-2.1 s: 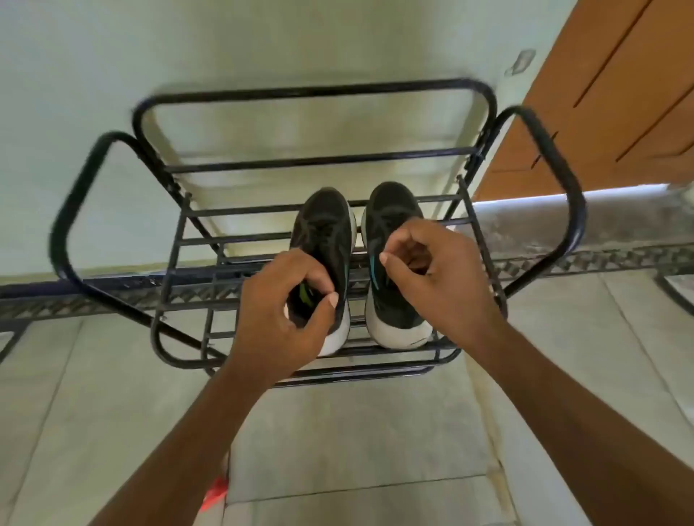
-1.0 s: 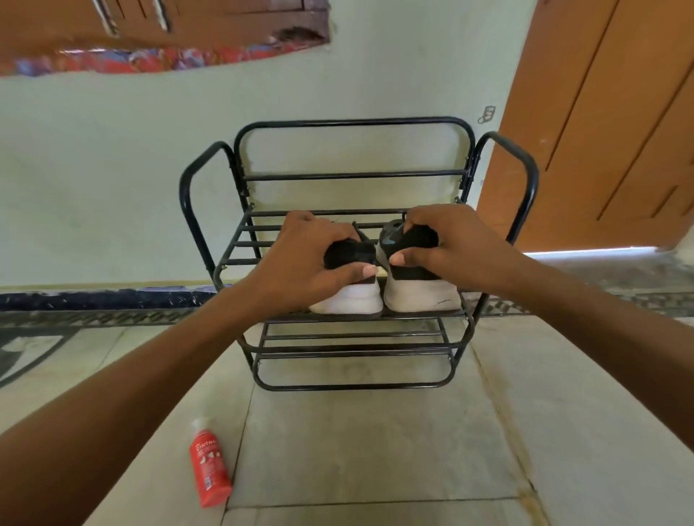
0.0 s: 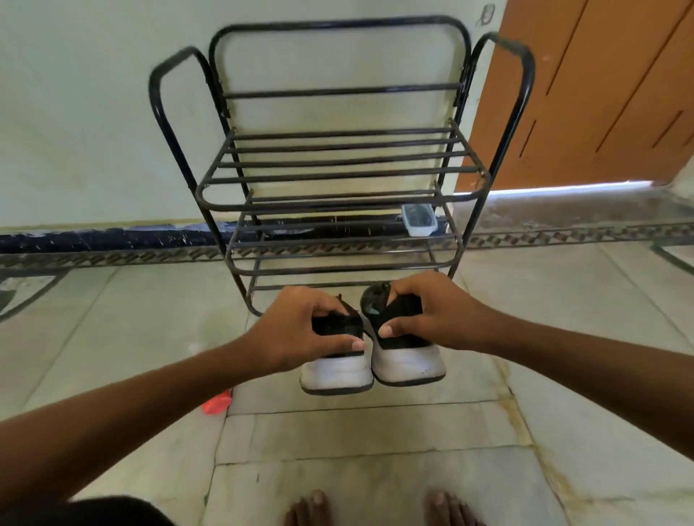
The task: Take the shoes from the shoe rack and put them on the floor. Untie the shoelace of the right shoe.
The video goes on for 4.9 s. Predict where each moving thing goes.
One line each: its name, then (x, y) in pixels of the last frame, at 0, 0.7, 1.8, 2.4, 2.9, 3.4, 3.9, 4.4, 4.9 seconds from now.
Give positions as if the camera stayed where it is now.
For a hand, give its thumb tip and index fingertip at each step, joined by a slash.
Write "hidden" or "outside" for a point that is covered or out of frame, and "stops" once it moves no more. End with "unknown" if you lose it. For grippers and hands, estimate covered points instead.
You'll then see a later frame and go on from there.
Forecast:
black sneaker with white sole: (336, 345) (339, 370) (346, 373) stops
black sneaker with white sole: (401, 336) (383, 367) (385, 371) (384, 370) (387, 370) stops
black shoelace: (391, 62) (391, 62) (389, 348) (384, 344) (386, 344) (381, 338) (389, 342) (384, 336) (387, 342)
left hand: (363, 343)/(357, 326) (358, 426)/(348, 414) (381, 363)/(386, 356) (384, 345)/(385, 339) (375, 334)/(383, 340) (368, 311)/(375, 318) (386, 336)/(379, 342) (371, 355)/(368, 319) (384, 381)/(375, 332)
right hand: (378, 333)/(392, 320) (379, 413)/(383, 401) (402, 378)/(400, 351) (407, 376)/(397, 355) (409, 378)/(406, 356) (410, 383)/(405, 356) (408, 380)/(404, 354) (400, 355)/(393, 345) (391, 355)/(389, 356)

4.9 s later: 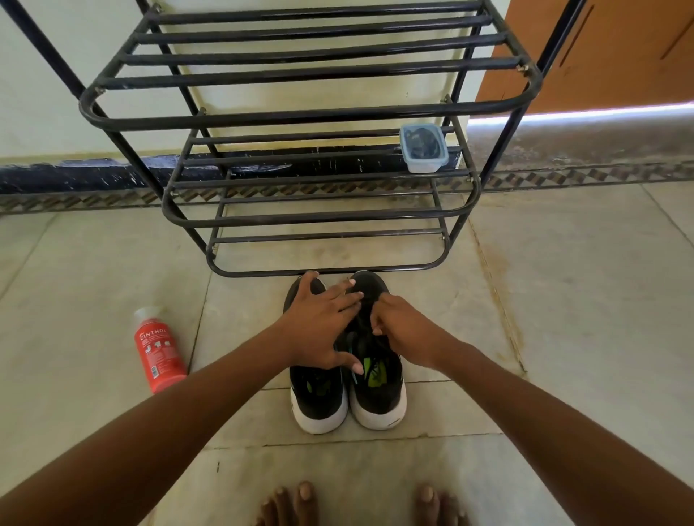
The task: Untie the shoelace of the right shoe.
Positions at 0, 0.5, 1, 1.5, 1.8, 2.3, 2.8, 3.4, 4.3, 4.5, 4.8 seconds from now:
black shoelace: (371, 318) (376, 319) (382, 317) (389, 318) (379, 320) (373, 316) (399, 325) (380, 325) (380, 312) (382, 315) (378, 318)
left hand: (367, 362)/(360, 298) (370, 365)/(362, 290) (370, 365)/(365, 293) (368, 365)/(364, 293) (369, 365)/(364, 294) (368, 366)/(364, 296) (369, 365)/(365, 295) (370, 324)/(370, 317) (361, 286)/(360, 302) (374, 310)/(368, 312) (356, 271)/(358, 279)
right hand: (378, 328)/(376, 329) (380, 320)/(377, 320) (387, 306)/(387, 314) (399, 293)/(397, 306) (383, 314)/(384, 318) (384, 336)/(365, 308) (424, 305)/(421, 297) (387, 351)/(396, 339) (392, 355)/(394, 324) (393, 358)/(397, 330) (394, 356)/(393, 332)

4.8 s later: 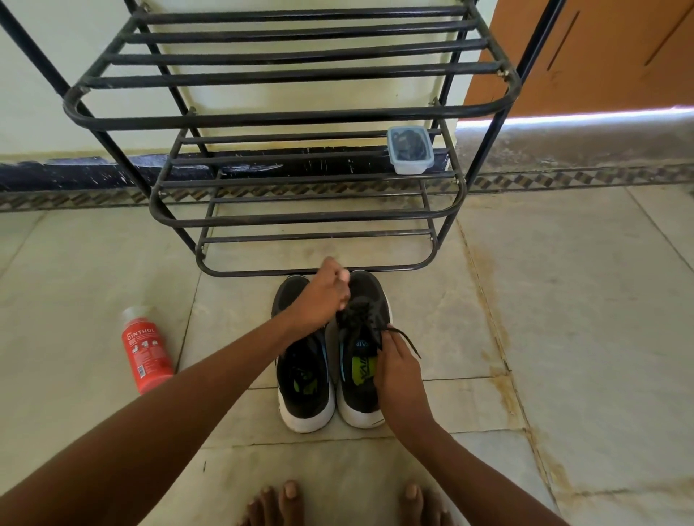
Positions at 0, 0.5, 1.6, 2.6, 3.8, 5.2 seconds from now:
black shoelace: (364, 318) (362, 309) (360, 314) (369, 321) (382, 319) (393, 318)
left hand: (343, 272)/(345, 279) (353, 289)/(356, 294) (355, 362)/(349, 296) (358, 363)/(353, 292) (357, 363)/(353, 292) (353, 324)/(366, 313)
right hand: (381, 355)/(380, 332) (370, 346)/(369, 327) (372, 335)/(367, 314) (371, 320)/(373, 321) (378, 326)/(378, 317) (372, 349)/(374, 332)

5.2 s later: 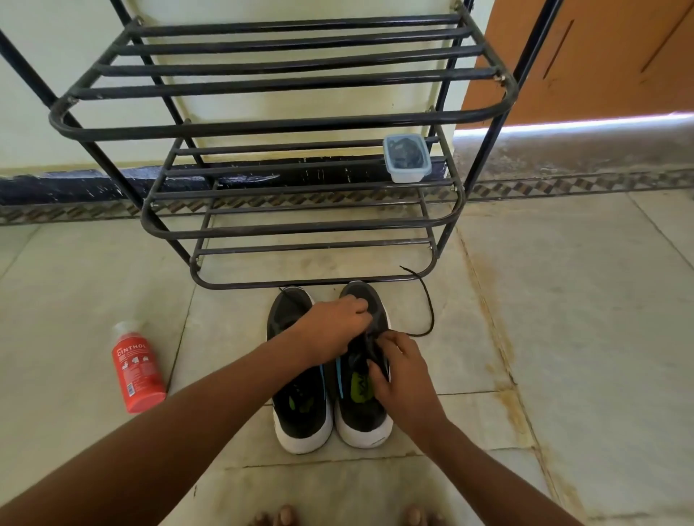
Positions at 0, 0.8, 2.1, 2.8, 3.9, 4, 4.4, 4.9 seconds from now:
black shoelace: (393, 330) (380, 327) (332, 312) (352, 320) (366, 322) (373, 315) (373, 323) (380, 327)
left hand: (351, 336)/(364, 325) (357, 326)/(352, 327) (332, 261)/(335, 268) (351, 380)/(349, 306) (354, 385)/(348, 307) stops
right hand: (370, 362)/(372, 345) (374, 357)/(374, 338) (376, 360)/(376, 337) (373, 335)/(358, 320) (368, 320)/(369, 323) (380, 289)/(377, 299) (378, 316)/(379, 319) (387, 321)/(384, 320)

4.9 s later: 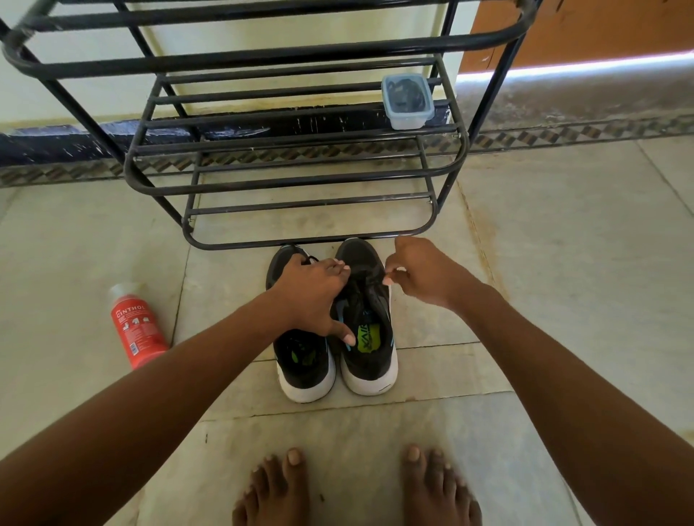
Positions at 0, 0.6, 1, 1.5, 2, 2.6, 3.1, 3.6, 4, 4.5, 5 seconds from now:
black shoelace: (380, 282) (377, 280) (378, 285) (368, 281) (347, 279) (347, 273) (337, 274) (357, 278) (360, 276) (374, 268) (376, 264)
left hand: (355, 338)/(348, 263) (359, 274)/(358, 270) (349, 263)/(348, 262) (345, 244)/(346, 255) (342, 236)/(341, 244) (353, 233)/(347, 234) (344, 259)/(339, 255) (344, 267)/(332, 249) (359, 320)/(350, 260) stops
right hand: (387, 276)/(385, 275) (386, 289)/(398, 284) (374, 310)/(375, 296) (375, 311)/(376, 299) (374, 310)/(374, 297) (374, 315)/(377, 298) (374, 313)/(376, 296) (372, 310)/(374, 298) (370, 283)/(360, 274) (389, 265)/(382, 263) (383, 250)/(377, 256)

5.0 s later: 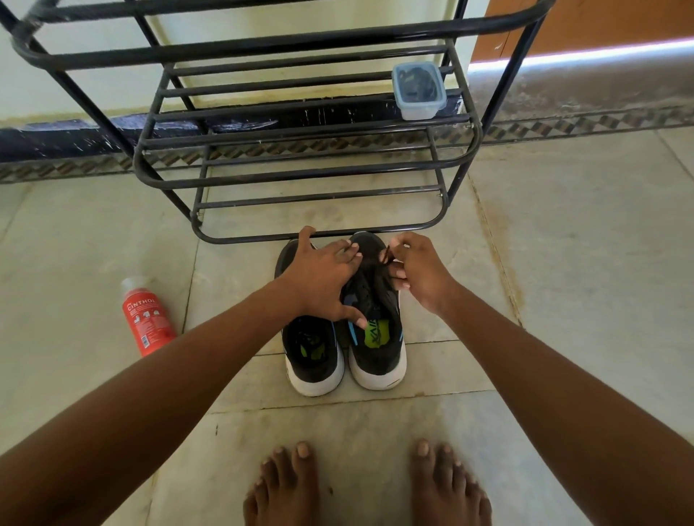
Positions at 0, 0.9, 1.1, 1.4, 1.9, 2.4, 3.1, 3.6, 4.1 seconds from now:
black shoelace: (385, 258) (392, 264) (386, 262) (400, 267) (419, 257) (442, 281) (388, 271) (356, 248) (378, 273)
left hand: (367, 318)/(360, 250) (367, 319)/(361, 249) (367, 319)/(361, 249) (367, 319)/(361, 249) (367, 319)/(360, 250) (345, 267)/(348, 264) (348, 231)/(355, 225) (351, 191)/(343, 208) (367, 252)/(353, 246)
right hand: (393, 244)/(387, 250) (384, 261)/(382, 257) (390, 255)/(390, 258) (415, 229)/(417, 234) (431, 238)/(433, 243) (388, 298)/(385, 282) (386, 308)/(380, 286) stops

